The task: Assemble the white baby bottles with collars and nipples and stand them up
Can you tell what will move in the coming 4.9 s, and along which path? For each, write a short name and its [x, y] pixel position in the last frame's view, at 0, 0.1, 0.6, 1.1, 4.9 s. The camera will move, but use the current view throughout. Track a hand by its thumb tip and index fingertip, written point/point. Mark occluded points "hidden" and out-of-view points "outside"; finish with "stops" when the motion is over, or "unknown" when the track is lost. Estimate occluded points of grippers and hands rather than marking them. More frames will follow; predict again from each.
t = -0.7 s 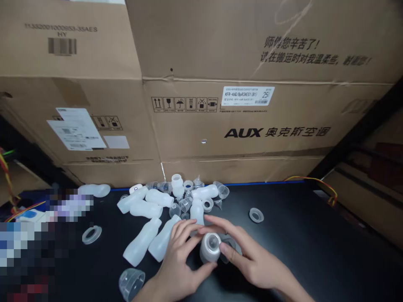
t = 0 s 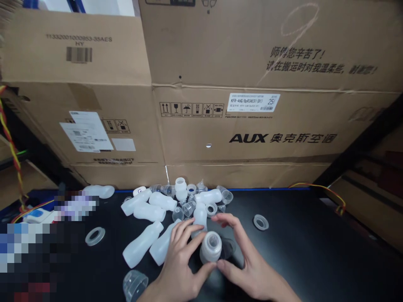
right hand: [218, 260]/[217, 221] [218, 256]/[219, 221] [217, 252]/[219, 221] [220, 251]/[221, 216] unknown

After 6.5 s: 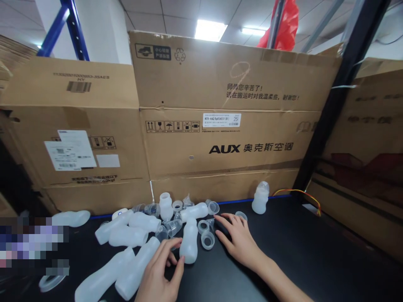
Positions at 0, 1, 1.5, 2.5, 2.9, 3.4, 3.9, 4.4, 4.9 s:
white baby bottle: [190, 242] [190, 242] [190, 242] [190, 242] [190, 242] [189, 254] [191, 266] [187, 254] [185, 269]
clear collar ring: [208, 241] [202, 247] [199, 244] [186, 277] [190, 263] [209, 234] [205, 246] [202, 239] [200, 256]
clear silicone nipple: hidden hidden [172, 241] [185, 281] [190, 261] [217, 227] [220, 232] [215, 227] [225, 248]
left hand: [183, 253]/[183, 243] [183, 264]/[190, 246] [181, 263]/[183, 243] [194, 287]/[193, 265] [195, 276]/[190, 243] [183, 269]/[183, 258] [176, 258]/[183, 263] [185, 268]/[182, 256] [185, 283]/[184, 260]
right hand: [219, 232]/[214, 219] [209, 248]/[208, 248] [206, 250]/[214, 250] outside/[182, 301] [193, 272]/[197, 267] [216, 230]/[218, 228] [220, 249]/[206, 226] [226, 228]/[228, 248] [215, 257]/[213, 243]

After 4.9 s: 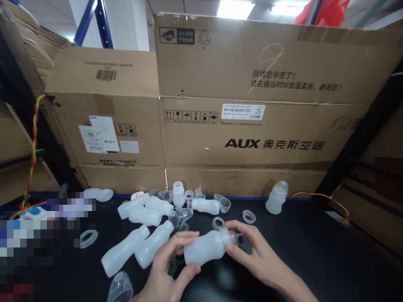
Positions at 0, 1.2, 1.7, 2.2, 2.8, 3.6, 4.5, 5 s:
white baby bottle: [205, 248] [204, 248] [204, 247] [206, 253] [199, 258] [222, 239] [292, 209] [290, 211]
clear collar ring: [225, 238] [215, 233] [218, 233] [225, 236] [225, 247] [240, 222] [296, 201] [295, 201]
clear silicone nipple: [236, 238] [220, 227] [225, 226] [233, 230] [235, 242] [247, 216] hidden hidden
clear dome cap: [224, 205] [228, 209] [238, 214] [238, 229] [236, 242] [248, 215] [298, 196] [298, 196]
clear collar ring: [219, 223] [219, 223] [219, 223] [219, 223] [219, 223] [219, 223] [219, 223] [215, 235]
clear silicone nipple: hidden hidden hidden hidden hidden hidden [196, 248] [194, 257]
left hand: [196, 262]/[196, 242] [198, 259]/[199, 235] [197, 259]/[200, 235] [199, 264]/[204, 238] [200, 263]/[202, 249] [206, 275]/[202, 234] [198, 248]/[200, 243] [196, 250]/[202, 246]
right hand: [226, 246]/[223, 233] [229, 216]/[227, 210] [236, 222]/[244, 203] [237, 238]/[228, 221] [238, 257]/[223, 233] [241, 214]/[239, 205] [281, 198]/[300, 188] [215, 243]/[206, 230]

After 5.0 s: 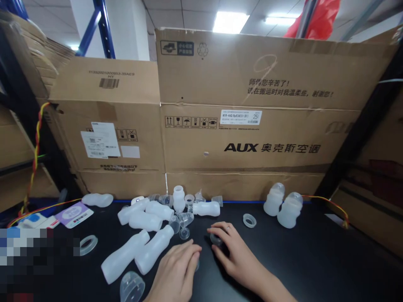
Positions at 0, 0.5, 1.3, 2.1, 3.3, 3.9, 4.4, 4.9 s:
clear collar ring: [215, 238] [211, 247] [201, 267] [202, 265] [201, 248] [189, 233] [203, 259] [203, 259]
clear silicone nipple: [195, 263] [201, 262] [201, 267] [201, 266] [197, 244] [182, 233] [203, 256] [203, 256]
white baby bottle: [207, 209] [207, 209] [207, 209] [207, 209] [215, 225] [218, 236] [223, 237] [211, 249]
clear collar ring: hidden hidden hidden hidden hidden [200, 231] [203, 233] [192, 255]
left hand: [197, 255]/[203, 251] [201, 270]/[197, 232] [198, 269]/[203, 257] [206, 272]/[210, 261] [199, 248]/[199, 242] [186, 233]/[185, 229] [198, 261]/[193, 227] [191, 232]/[192, 273]
right hand: [216, 248]/[207, 234] [211, 258]/[210, 225] [211, 275]/[201, 240] [212, 261]/[206, 262] [220, 235]/[214, 215] [221, 248]/[215, 224] [224, 251]/[218, 227] [229, 249]/[213, 244]

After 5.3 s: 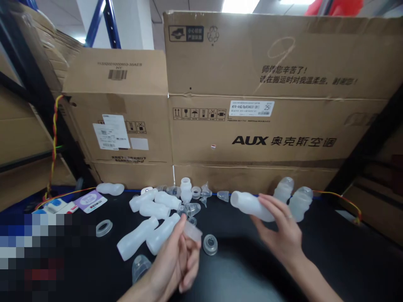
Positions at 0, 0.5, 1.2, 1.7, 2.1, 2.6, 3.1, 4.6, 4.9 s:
clear collar ring: [210, 245] [210, 245] [210, 245] [222, 229] [212, 232] [211, 239] [210, 240] [197, 225] [184, 210]
clear silicone nipple: [210, 242] [210, 242] [210, 242] [228, 226] [220, 230] [218, 239] [217, 242] [204, 225] [190, 209]
white baby bottle: [253, 206] [238, 207] [232, 205] stops
white baby bottle: [162, 234] [162, 234] [176, 229] [191, 233] [194, 238] [193, 242] [192, 245] [182, 225] [173, 212]
left hand: [193, 219]/[196, 247] [165, 209]/[166, 200] [182, 236]/[187, 217] [198, 240]/[200, 221] [200, 246]/[205, 226] [200, 253]/[208, 232] [199, 249]/[208, 230] [187, 231]/[196, 222] [178, 218]/[185, 209]
right hand: [255, 209]/[259, 197] [234, 215]/[239, 205] [230, 224]/[230, 209] [231, 222]/[229, 224] [222, 234]/[218, 227] [216, 249]/[212, 235] [221, 249]/[209, 235] [211, 216]/[202, 207] [203, 218]/[198, 205]

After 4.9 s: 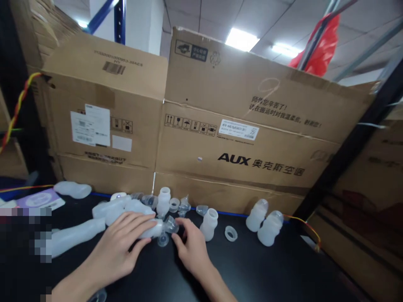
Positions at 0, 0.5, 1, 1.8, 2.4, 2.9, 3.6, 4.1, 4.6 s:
clear collar ring: [159, 227] [165, 236] [170, 246] [266, 214] [265, 212] [266, 220] stops
clear silicone nipple: [166, 226] [174, 235] [179, 246] hidden hidden hidden hidden hidden hidden
white baby bottle: [146, 229] [149, 238] [155, 247] [251, 226] [262, 225] [258, 232] stops
clear dome cap: [172, 225] [174, 236] [179, 246] [273, 209] [268, 206] [268, 212] stops
clear collar ring: [231, 233] [231, 233] [231, 233] [231, 233] [231, 233] [231, 233] [220, 257] [183, 274] [183, 290]
clear silicone nipple: [163, 240] [163, 240] [163, 240] [163, 240] [163, 240] [168, 239] [175, 256] [177, 285] [183, 286]
left hand: [150, 236]/[160, 226] [150, 243]/[164, 231] [152, 252]/[166, 239] [157, 242]/[164, 238] outside [169, 256]/[173, 253] [171, 257]/[175, 258] [176, 298]/[183, 269] outside/[187, 278]
right hand: [179, 237]/[176, 222] [183, 243]/[174, 226] [180, 250]/[174, 241] [268, 209]/[262, 206] [261, 215]/[268, 212] [230, 232]/[228, 221] [221, 253]/[219, 237] [183, 295]/[189, 271] outside/[186, 261]

